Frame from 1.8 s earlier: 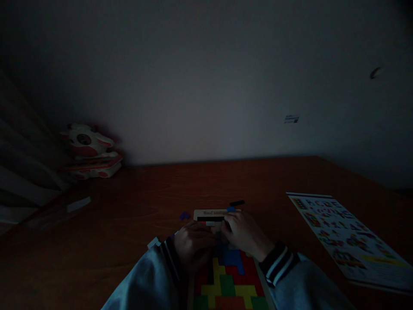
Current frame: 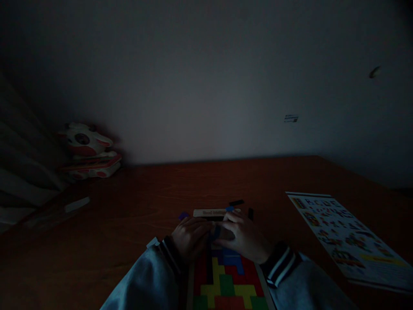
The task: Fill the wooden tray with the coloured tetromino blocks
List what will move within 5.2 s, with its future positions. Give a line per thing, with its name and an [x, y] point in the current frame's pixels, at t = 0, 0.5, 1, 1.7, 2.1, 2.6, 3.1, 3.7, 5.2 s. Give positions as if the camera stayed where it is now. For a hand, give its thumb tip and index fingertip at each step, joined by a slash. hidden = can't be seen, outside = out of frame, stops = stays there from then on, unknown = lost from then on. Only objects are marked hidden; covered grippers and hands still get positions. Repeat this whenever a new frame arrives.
blue L-shaped block: [216, 231] [217, 225] [214, 224] [212, 222] [210, 221] [194, 212] hidden hidden [178, 215]
blue L-shaped block: [227, 248] [227, 248] [227, 248] [226, 247] [226, 245] [250, 203] [262, 213] stops
dark brown bar block: [236, 202] [236, 202] [236, 202] [236, 202] [236, 202] [236, 202] [236, 202] [236, 202] [227, 205]
dark brown bar block: [251, 214] [251, 214] [251, 214] [251, 214] [251, 214] [251, 214] [251, 214] [245, 213] [210, 236]
left hand: [207, 235]/[216, 227] [209, 237]/[215, 227] [209, 228]/[209, 231] [205, 224]/[205, 227] [204, 224]/[204, 225] [190, 216]/[192, 218] unknown
right hand: [216, 242]/[215, 227] [221, 222]/[224, 224] [219, 236]/[222, 229] [224, 251]/[225, 239] [225, 248]/[225, 236] [248, 204]/[245, 201] [250, 221]/[250, 211] [248, 218]/[246, 207] [232, 208]/[225, 204]

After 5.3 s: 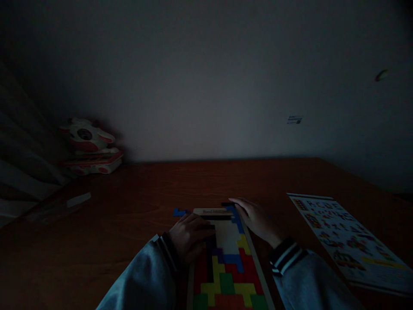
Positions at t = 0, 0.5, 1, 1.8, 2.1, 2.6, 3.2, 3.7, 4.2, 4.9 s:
dark brown bar block: [228, 204] [238, 203] [244, 203] [217, 228] [217, 233] [217, 237] stops
left hand: [201, 246]/[218, 233] [208, 247]/[216, 235] [208, 246]/[215, 235] [208, 245]/[216, 235] [208, 245]/[215, 235] [208, 244]/[214, 235] [207, 240]/[213, 232] stops
right hand: [238, 206]/[228, 200] [243, 205]/[238, 201] [243, 207]/[237, 199] [219, 242]/[212, 223] [217, 243]/[215, 224] [219, 254]/[216, 223] [255, 208]/[257, 203] [240, 243]/[238, 214] [238, 220]/[239, 210] [234, 213]/[232, 206]

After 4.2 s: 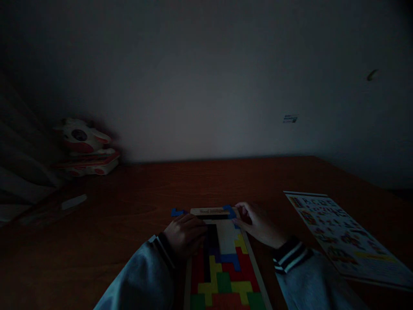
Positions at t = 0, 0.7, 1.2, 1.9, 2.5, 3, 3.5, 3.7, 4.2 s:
blue tetromino block: [228, 208] [228, 207] [232, 206] [236, 203] stops
blue tetromino block: [235, 223] [235, 223] [235, 223] [235, 223] [233, 213] [245, 207] stops
purple L-shaped block: hidden hidden hidden [168, 239] [167, 236] [176, 226] [212, 220] [222, 213] [225, 216]
left hand: [204, 237]/[209, 230] [204, 237]/[209, 231] [204, 236]/[209, 230] [163, 229]/[168, 219] [169, 240]/[175, 229] [179, 230]/[180, 222] [215, 225]/[211, 217] [211, 223]/[211, 224] [203, 223]/[208, 222]
right hand: [235, 219]/[236, 209] [231, 212]/[229, 205] [238, 207]/[235, 206] [234, 228]/[231, 210] [237, 218]/[233, 215] [252, 204]/[255, 213] [217, 228]/[213, 220] [227, 213]/[225, 209] [233, 214]/[233, 214]

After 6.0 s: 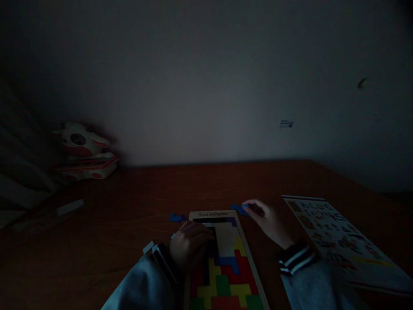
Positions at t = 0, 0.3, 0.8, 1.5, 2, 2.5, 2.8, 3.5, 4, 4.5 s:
blue L-shaped block: [245, 207] [236, 211] [224, 238] [223, 248] [223, 246] [228, 255] [227, 256] stops
blue tetromino block: [243, 213] [243, 213] [243, 213] [243, 213] [243, 213] [244, 213] [244, 213] [244, 213] [226, 217] [228, 214]
left hand: [207, 240]/[215, 240] [206, 237]/[214, 237] [205, 237]/[214, 235] [205, 239]/[214, 237] [206, 240]/[215, 240] [213, 272]/[231, 263] [211, 265]/[228, 258] [199, 245]/[209, 240] [202, 247]/[212, 243] [203, 248]/[212, 245]
right hand: [246, 207]/[244, 206] [236, 213]/[231, 208] [224, 238]/[222, 236] [221, 249]/[223, 236] [221, 240]/[224, 236] [234, 239]/[237, 227] [238, 221]/[239, 218] [243, 215]/[241, 207] [234, 212]/[228, 208] [234, 217]/[232, 216]

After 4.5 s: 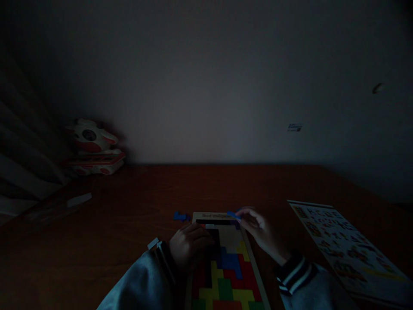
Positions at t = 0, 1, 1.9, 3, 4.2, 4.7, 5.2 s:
blue tetromino block: [234, 215] [231, 235] [240, 210] [229, 218] [222, 236] stops
left hand: [207, 247]/[216, 245] [206, 247]/[216, 245] [206, 246]/[216, 245] [210, 243]/[215, 235] [210, 244]/[215, 237] stops
right hand: [239, 218]/[237, 217] [234, 236]/[230, 231] [240, 217]/[238, 216] [235, 222]/[231, 215] [231, 235]/[223, 234] [229, 234]/[220, 231] [227, 234]/[218, 227]

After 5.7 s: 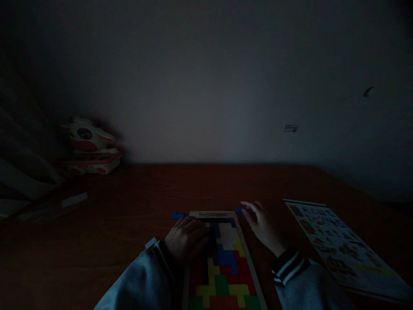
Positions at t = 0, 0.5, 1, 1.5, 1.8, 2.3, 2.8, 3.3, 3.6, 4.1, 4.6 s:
blue L-shaped block: [178, 215] [177, 217] [175, 217] [173, 205] [183, 216] [190, 219] [194, 226] [196, 228] stops
blue tetromino block: [239, 209] [242, 213] [248, 210] [243, 206] [241, 208] [236, 213] [232, 216] [228, 228] [239, 211] [239, 212] [228, 226]
left hand: [207, 239]/[211, 232] [174, 220]/[181, 212] [169, 219]/[177, 214] [176, 210]/[176, 208] [183, 219]/[185, 215] [187, 226]/[194, 220] [192, 232]/[200, 222] [192, 230]/[200, 226] stops
right hand: [243, 210]/[239, 204] [247, 215]/[241, 210] [250, 214]/[244, 205] [245, 209]/[243, 204] [243, 211]/[242, 206] [236, 217]/[235, 210] [233, 221]/[229, 214] [229, 233]/[223, 226] [238, 214]/[238, 210] [237, 214]/[236, 211] [228, 229]/[221, 227]

